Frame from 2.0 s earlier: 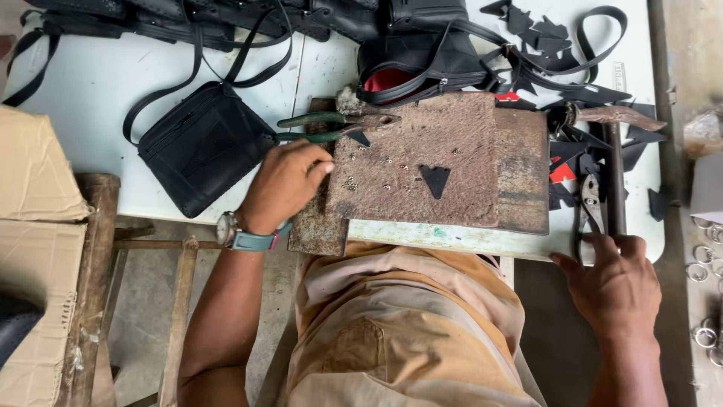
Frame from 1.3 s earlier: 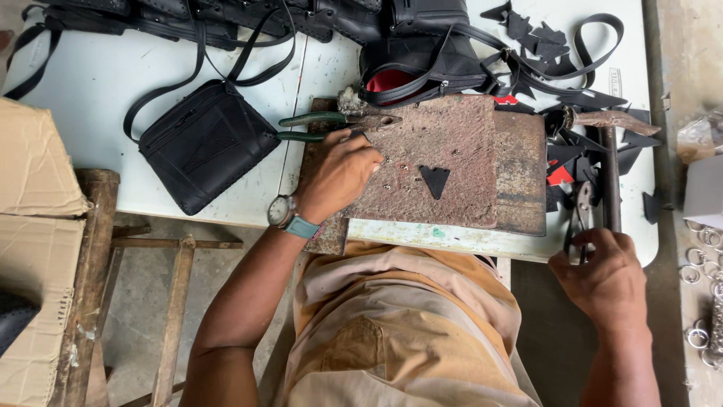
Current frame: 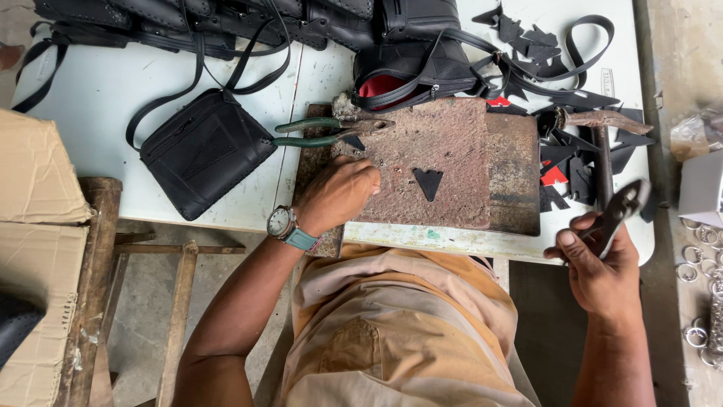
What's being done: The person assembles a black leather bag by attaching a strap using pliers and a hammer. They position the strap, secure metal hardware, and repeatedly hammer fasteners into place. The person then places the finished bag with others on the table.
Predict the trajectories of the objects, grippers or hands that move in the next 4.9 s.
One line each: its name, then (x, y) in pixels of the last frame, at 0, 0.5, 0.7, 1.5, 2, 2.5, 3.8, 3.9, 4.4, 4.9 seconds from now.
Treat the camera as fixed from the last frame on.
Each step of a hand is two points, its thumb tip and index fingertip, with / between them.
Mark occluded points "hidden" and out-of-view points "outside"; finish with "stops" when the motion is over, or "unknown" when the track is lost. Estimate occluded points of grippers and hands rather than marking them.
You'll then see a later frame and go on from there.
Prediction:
steel slip-joint pliers: (613, 220) (558, 216) (540, 218) (480, 168) (533, 146) (558, 150) (530, 168) (525, 171) stops
tiny metal ring link: hidden hidden hidden (437, 179) (455, 163) hidden (488, 147) (493, 144) (499, 140) (501, 145)
left hand: (375, 186)/(370, 187) (389, 184)/(381, 181) (385, 179)/(380, 178) (434, 169)/(435, 164) (451, 145)/(457, 145) (470, 169)/(478, 158) (477, 141)/(481, 145) (483, 143)/(485, 146) (492, 142)/(489, 141) (473, 139)/(483, 139)
right hand: (569, 235)/(578, 226) (525, 227)/(527, 224) (514, 228)/(514, 228) (439, 192)/(464, 172) (468, 164)/(495, 150) (487, 171)/(515, 148) (506, 185)/(515, 188) (512, 187)/(526, 184) (514, 179)/(547, 183) (511, 180)/(545, 197)

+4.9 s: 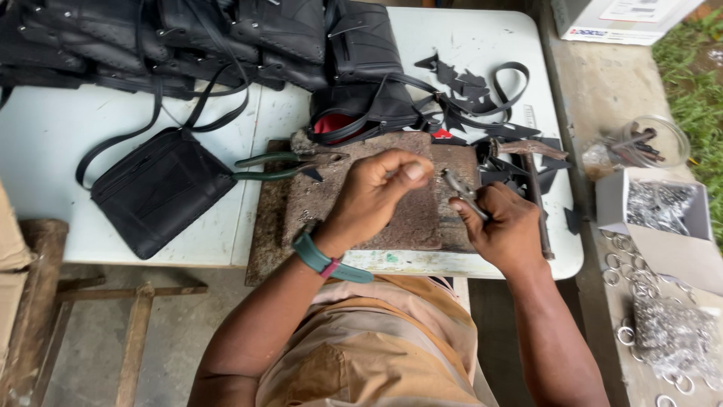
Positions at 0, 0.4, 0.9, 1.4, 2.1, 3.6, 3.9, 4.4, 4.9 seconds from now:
steel slip-joint pliers: (468, 198) (482, 186) (459, 186) (485, 184) (516, 184) (526, 189) (527, 186) (521, 170) (475, 187)
green-handled long-nose pliers: (289, 164) (289, 164) (295, 160) (373, 182) (408, 204) (411, 214) (408, 208) (415, 207) (343, 191)
tiny metal ring link: (444, 172) (462, 164) (441, 164) (455, 170) (477, 171) (485, 176) (482, 179) (480, 164) (444, 176)
left hand: (416, 168)/(426, 167) (251, 170)/(252, 167) (272, 169)/(287, 144) (354, 227)/(367, 218) (382, 243)/(397, 225) (389, 253)/(397, 236) (386, 242)/(370, 233) (401, 252)/(392, 249) (347, 223)/(332, 201)
right hand: (456, 202)/(485, 216) (462, 194)/(490, 185) (441, 194)/(461, 190) (469, 188)/(484, 181) (518, 192)/(525, 172) (527, 186)/(529, 170) (535, 182)/(541, 165) (529, 165)/(533, 165) (475, 190)/(474, 179)

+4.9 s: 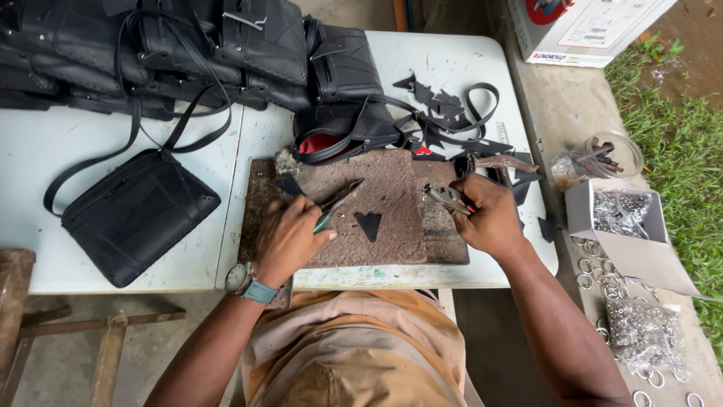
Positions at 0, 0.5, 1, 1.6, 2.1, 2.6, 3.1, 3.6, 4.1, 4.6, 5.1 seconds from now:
steel slip-joint pliers: (455, 201) (445, 202) (438, 202) (436, 196) (439, 200) (440, 204) (444, 204) (440, 207) (442, 224) (454, 232) (457, 227)
green-handled long-nose pliers: (329, 209) (309, 221) stops
tiny metal ring link: (426, 191) (412, 191) (405, 187) (405, 177) (410, 179) (411, 182) (416, 182) (415, 181) (410, 203) (431, 206) (438, 201)
left hand: (333, 240)/(317, 219) (411, 205)/(411, 200) (406, 200)/(398, 175) (400, 186)/(400, 173) (402, 185)/(402, 175) (403, 187)/(401, 178) (407, 190)/(406, 180) (405, 189)/(408, 178) (378, 194)/(381, 190) (347, 224)/(347, 230) (372, 225)/(376, 228)
right hand: (456, 204)/(454, 193) (445, 205)/(445, 194) (434, 209)/(443, 204) (436, 204)/(445, 193) (429, 209)/(443, 200) (431, 213)/(446, 202) (430, 213)/(445, 212) (429, 218)/(446, 219) (436, 236)/(447, 242) (445, 243)/(459, 261) (450, 240)/(446, 254)

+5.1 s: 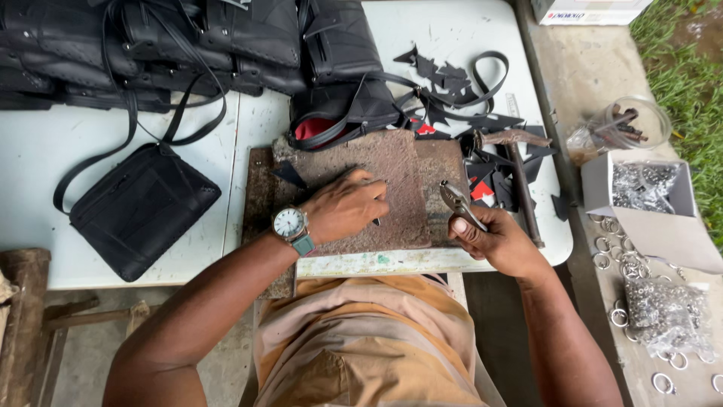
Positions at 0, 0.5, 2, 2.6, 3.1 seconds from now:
steel slip-joint pliers: (463, 209) (440, 191) (456, 189) (440, 182) (471, 168)
black notched triangular leather piece: (375, 217) (394, 168) (384, 173) (322, 157) (282, 146)
tiny metal ring link: (443, 182) (419, 157) (419, 171) (417, 149) hidden
left hand: (374, 210)/(378, 214) (407, 171)/(410, 153) (412, 181)/(410, 174) (406, 164)/(404, 157) (305, 138)/(303, 115)
right hand: (456, 223)/(452, 238) (430, 205)/(431, 225) (458, 203)/(481, 191) (431, 192)/(452, 196) (463, 178)/(478, 189)

